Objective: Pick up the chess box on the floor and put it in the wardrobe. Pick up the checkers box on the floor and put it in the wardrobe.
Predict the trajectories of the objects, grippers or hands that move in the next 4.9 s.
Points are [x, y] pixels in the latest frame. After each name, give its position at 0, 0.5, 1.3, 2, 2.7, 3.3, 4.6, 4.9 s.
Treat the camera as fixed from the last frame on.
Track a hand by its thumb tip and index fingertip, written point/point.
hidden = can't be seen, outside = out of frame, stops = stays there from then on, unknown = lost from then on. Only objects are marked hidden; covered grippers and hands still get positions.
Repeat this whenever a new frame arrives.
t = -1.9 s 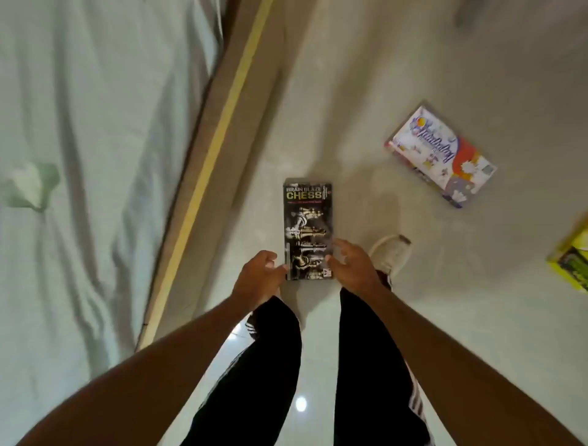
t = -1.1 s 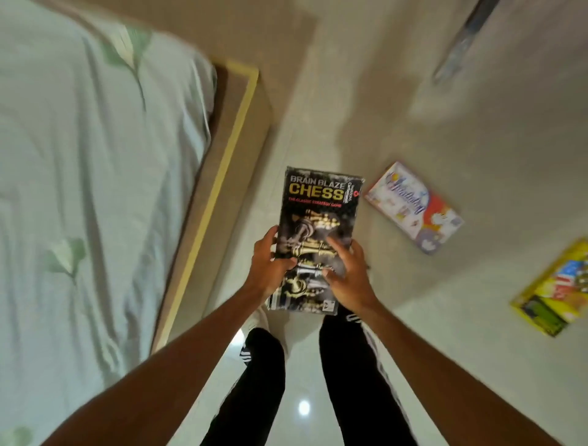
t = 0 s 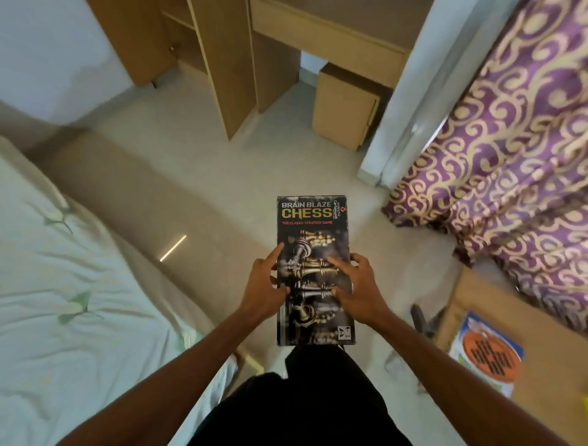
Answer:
black chess box: [314, 269] [228, 122] [96, 15] outside outside outside hidden hidden
left hand: [290, 284]/[279, 242] [210, 135]/[194, 109] [80, 18]/[63, 1] outside outside outside outside [44, 15]/[36, 17]
right hand: [333, 288]/[330, 257] [247, 129]/[233, 107] [113, 19]/[100, 2] outside outside outside outside outside/[25, 1]

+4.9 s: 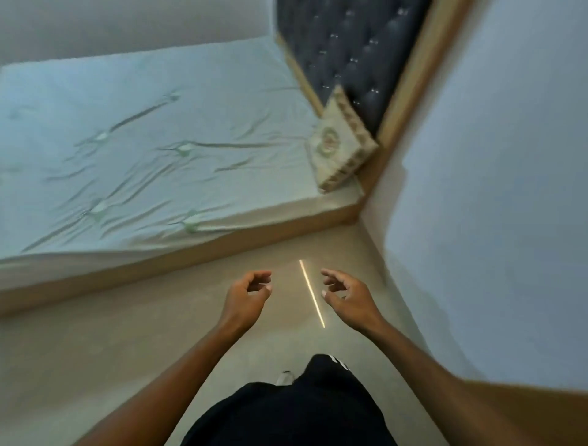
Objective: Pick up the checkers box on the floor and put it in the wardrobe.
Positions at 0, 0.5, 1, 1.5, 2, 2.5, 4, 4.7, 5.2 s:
left hand: [269, 288]/[271, 275] [88, 254]/[85, 245] outside outside outside outside outside outside outside
right hand: [324, 294]/[321, 273] [134, 221]/[124, 209] outside outside outside outside outside outside outside

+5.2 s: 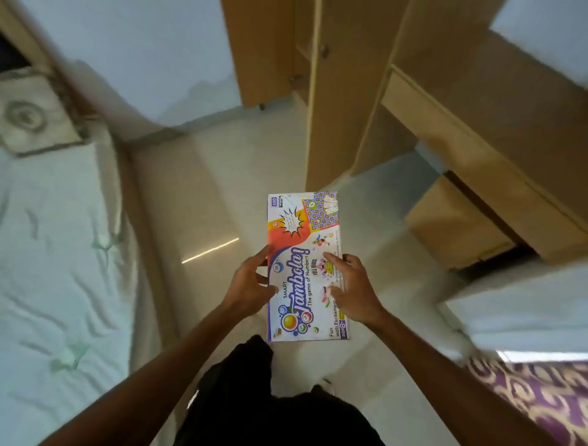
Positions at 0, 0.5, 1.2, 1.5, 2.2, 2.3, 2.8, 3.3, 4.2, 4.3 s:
white Tambola box: [307, 266] [211, 145] [205, 21] outside outside outside outside outside outside outside
left hand: [279, 288]/[271, 246] [188, 166]/[178, 138] [191, 35]/[184, 16] [219, 0]/outside outside outside outside outside outside outside
right hand: [332, 289]/[326, 255] [237, 162]/[229, 140] [225, 40]/[222, 23] [248, 9]/outside outside outside outside outside outside outside

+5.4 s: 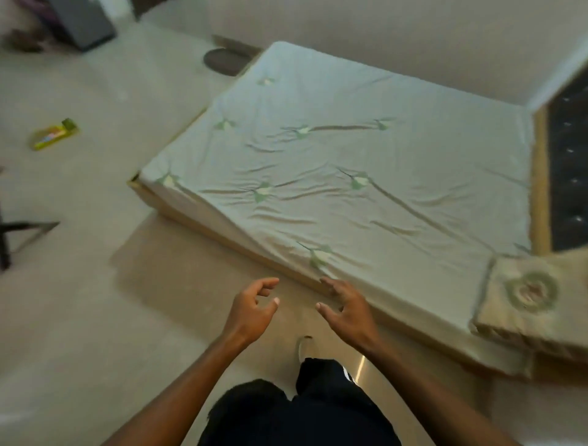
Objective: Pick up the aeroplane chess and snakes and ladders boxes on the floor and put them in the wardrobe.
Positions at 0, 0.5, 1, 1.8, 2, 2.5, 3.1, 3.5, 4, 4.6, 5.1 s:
yellow Ludo and Snakes & Ladders box: [54, 134] [54, 134] [54, 134] [54, 134] [54, 134] [54, 134] [57, 133] [51, 122] outside outside [9, 93]
left hand: [277, 299]/[278, 279] [112, 231]/[105, 220] outside outside outside outside [35, 125]/[42, 123] [29, 115]/[38, 116] outside outside outside/[4, 61]
right hand: [316, 304]/[320, 276] [157, 210]/[154, 193] [20, 148]/[16, 135] outside outside outside [41, 128]/[51, 130] [37, 118]/[48, 117] outside outside outside

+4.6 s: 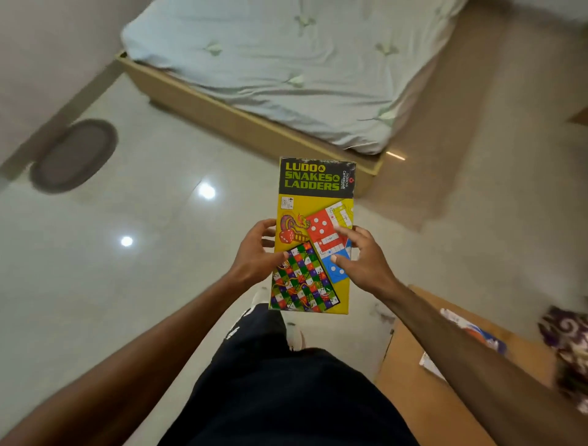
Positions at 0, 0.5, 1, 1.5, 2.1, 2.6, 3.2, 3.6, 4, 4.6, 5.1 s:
yellow Ludo and Snakes & Ladders box: [313, 235] [426, 140] [545, 80] outside outside outside outside outside outside outside outside
left hand: [292, 250]/[280, 222] [414, 132]/[422, 97] [556, 55]/[571, 24] outside outside outside outside outside outside outside outside
right hand: [333, 255]/[336, 226] [444, 150]/[460, 122] [579, 77]/outside outside outside outside outside outside outside outside outside

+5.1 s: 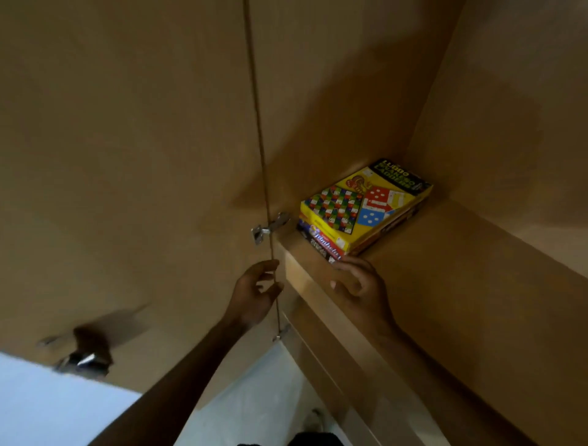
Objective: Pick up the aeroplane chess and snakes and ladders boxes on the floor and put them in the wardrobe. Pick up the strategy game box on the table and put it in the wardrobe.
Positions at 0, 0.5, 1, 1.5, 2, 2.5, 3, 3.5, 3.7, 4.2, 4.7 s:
left hand: [280, 284]/[278, 265] outside unknown
right hand: [334, 282]/[333, 267] outside unknown

